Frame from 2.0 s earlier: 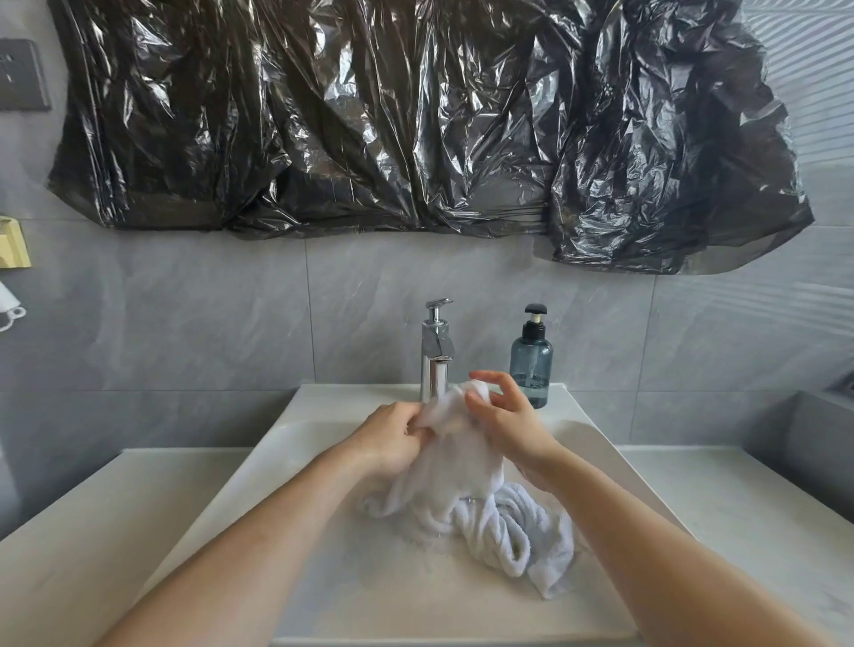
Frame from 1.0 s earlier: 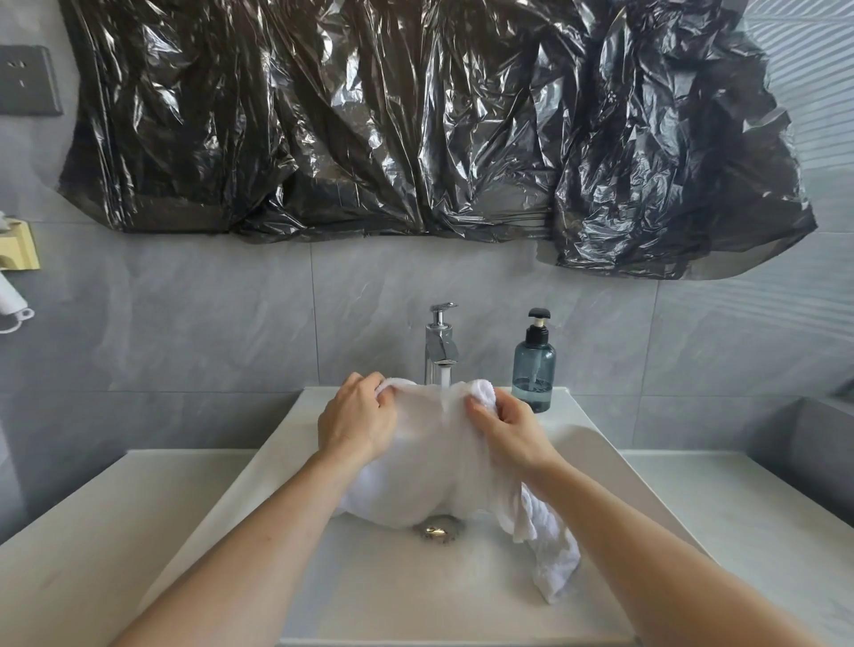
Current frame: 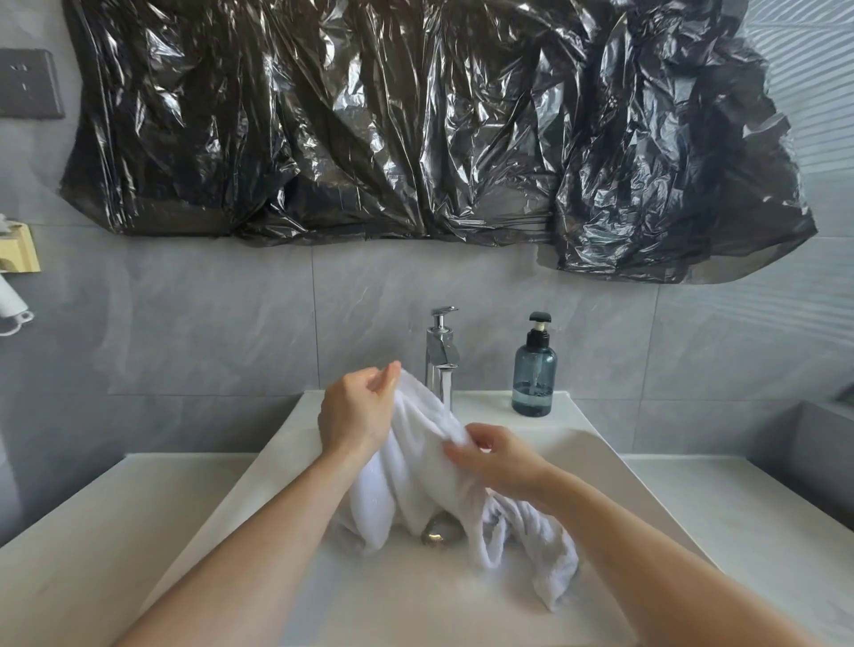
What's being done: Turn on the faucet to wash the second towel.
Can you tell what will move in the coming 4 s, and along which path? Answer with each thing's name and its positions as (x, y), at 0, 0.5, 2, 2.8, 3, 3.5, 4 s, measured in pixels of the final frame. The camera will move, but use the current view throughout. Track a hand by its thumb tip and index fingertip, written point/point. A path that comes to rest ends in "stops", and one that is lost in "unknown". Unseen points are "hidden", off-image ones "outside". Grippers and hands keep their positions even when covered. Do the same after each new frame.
white towel with orange lettering: (430, 478) (451, 481) (447, 475) (421, 443) (427, 448) (446, 484) (421, 468)
left hand: (387, 364)/(364, 403) (442, 425)/(444, 410) (440, 412)/(437, 403) (375, 360)/(369, 390) (370, 367)/(367, 393) (446, 447)/(449, 430) (412, 387)/(387, 420)
right hand: (445, 442)/(466, 460) (458, 429)/(448, 385) (487, 391)/(477, 390) (489, 406)/(494, 419) (494, 398)/(488, 401) (473, 407)/(455, 412) (453, 476)/(461, 473)

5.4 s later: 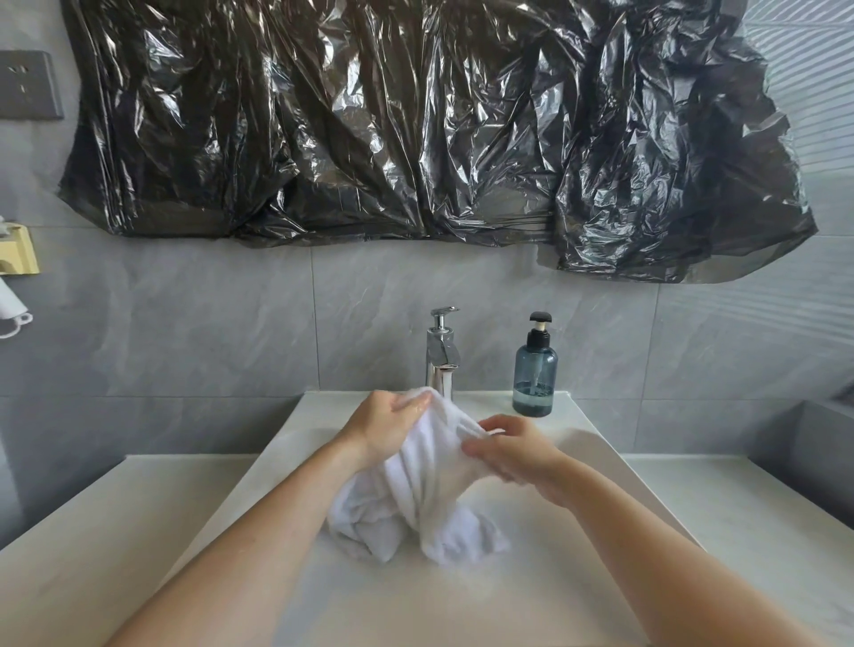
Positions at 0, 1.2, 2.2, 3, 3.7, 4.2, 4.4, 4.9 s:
white towel with orange lettering: (418, 480) (422, 495) (409, 468) (426, 477) (439, 466) (439, 476) (445, 483) (426, 487)
left hand: (429, 394)/(407, 424) (440, 417)/(426, 419) (382, 369)/(385, 377) (444, 409)/(430, 424) (424, 423)/(432, 390) (417, 410)/(427, 431) (459, 437)/(420, 448) (442, 376)/(403, 418)
right hand: (467, 447)/(470, 441) (459, 421)/(462, 398) (479, 458)/(460, 465) (486, 400)/(483, 425) (499, 406)/(495, 427) (504, 403)/(492, 414) (506, 402)/(485, 412) (428, 453)/(435, 447)

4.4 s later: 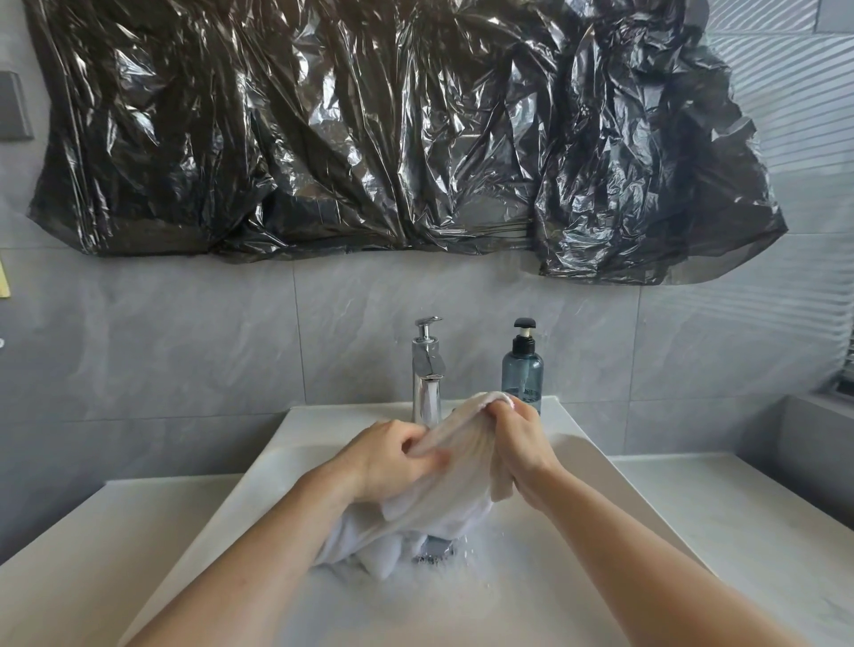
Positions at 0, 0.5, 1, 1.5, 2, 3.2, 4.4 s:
white towel with orange lettering: (434, 496) (414, 501) (433, 504) (430, 488) (427, 486) (423, 479) (442, 439)
left hand: (446, 449)/(407, 461) (427, 388)/(389, 431) (464, 485)/(439, 456) (428, 419)/(413, 441) (443, 414)/(422, 437) (402, 404)/(421, 414) (403, 431)/(403, 441)
right hand: (493, 411)/(473, 422) (414, 467)/(422, 461) (458, 409)/(452, 425) (454, 429)/(459, 419) (449, 434)/(447, 433) (456, 427)/(486, 442) (468, 413)/(464, 432)

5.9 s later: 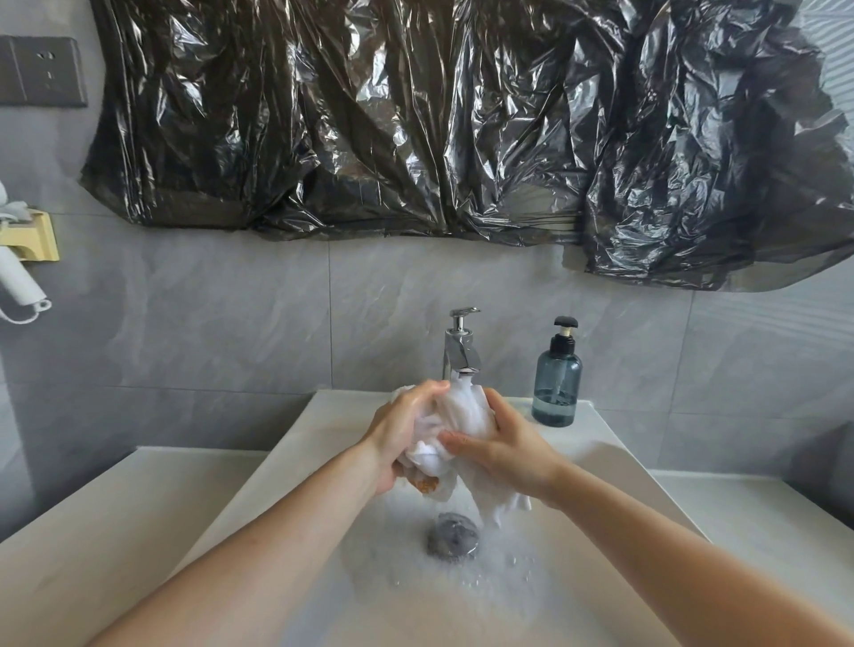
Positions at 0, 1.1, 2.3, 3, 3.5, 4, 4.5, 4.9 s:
white towel with orange lettering: (454, 434) (434, 419) (449, 433) (479, 442) (485, 436) (487, 435) (496, 435) (485, 429)
left hand: (455, 391)/(447, 409) (414, 369)/(401, 377) (430, 378)/(436, 405) (461, 435)/(468, 408) (460, 433)/(460, 391) (453, 412)/(454, 423) (463, 440)/(443, 415) (453, 426)/(448, 425)
right hand: (443, 434)/(454, 409) (435, 480)/(448, 411) (463, 405)/(476, 392) (490, 411)/(484, 427) (481, 406)/(476, 427) (498, 401)/(482, 427) (500, 399)/(495, 418) (501, 388)/(493, 411)

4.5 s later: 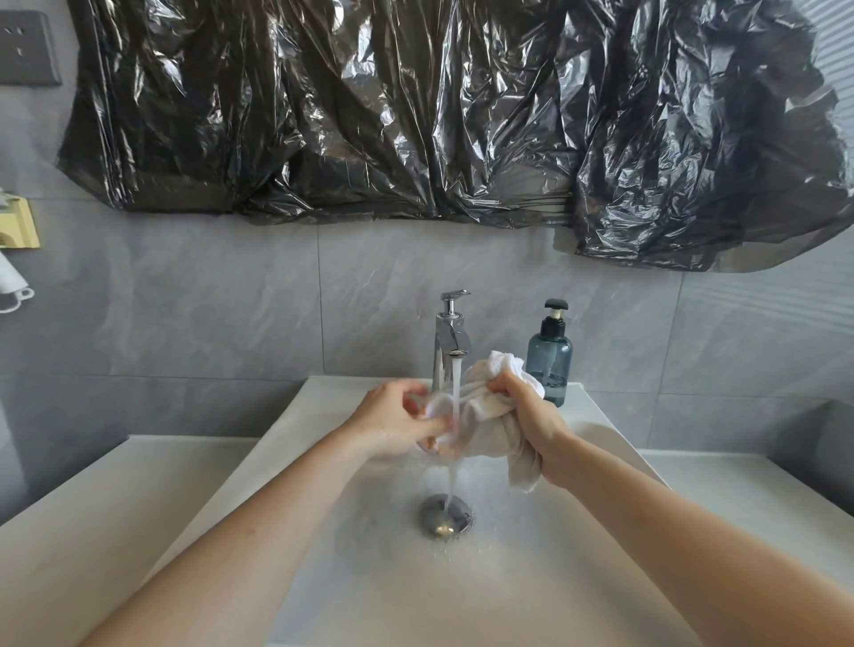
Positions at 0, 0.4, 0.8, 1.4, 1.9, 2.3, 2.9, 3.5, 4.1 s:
white towel with orange lettering: (487, 416) (476, 411) (460, 424) (473, 415) (475, 434) (473, 436) (473, 432) (465, 449) (453, 444)
left hand: (454, 422)/(435, 398) (444, 408)/(439, 408) (422, 398)/(422, 396) (438, 395)/(430, 414) (425, 427)/(441, 416) (427, 410)/(430, 389) (427, 381)/(432, 394) (454, 368)/(426, 422) (431, 371)/(433, 397)
right hand: (491, 381)/(486, 400) (491, 370)/(484, 393) (473, 385)/(478, 417) (502, 364)/(483, 385) (501, 367)/(465, 400) (501, 368)/(460, 401) (498, 368)/(457, 409) (478, 373)/(443, 419) (477, 365)/(446, 409)

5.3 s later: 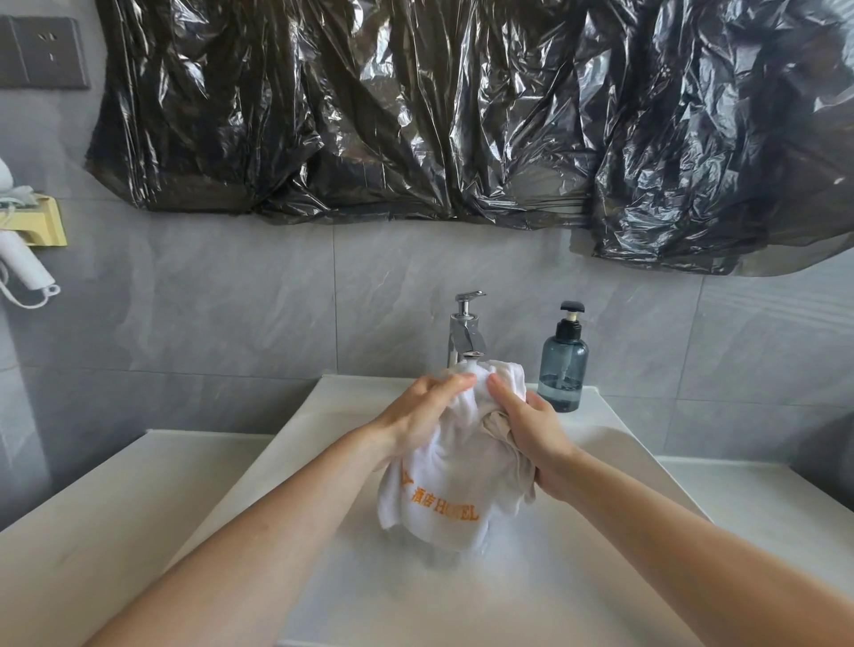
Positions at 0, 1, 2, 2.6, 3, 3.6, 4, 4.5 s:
left hand: (475, 381)/(471, 409) (457, 387)/(454, 398) (462, 377)/(455, 393) (444, 376)/(437, 388) (465, 395)/(444, 386) (470, 372)/(438, 403) (448, 382)/(435, 375) (446, 376)/(437, 375)
right hand: (488, 375)/(476, 396) (492, 373)/(474, 395) (483, 379)/(472, 399) (488, 388)/(504, 411) (484, 398)/(496, 411) (480, 410)/(493, 401) (478, 386)/(504, 399) (457, 423)/(480, 410)

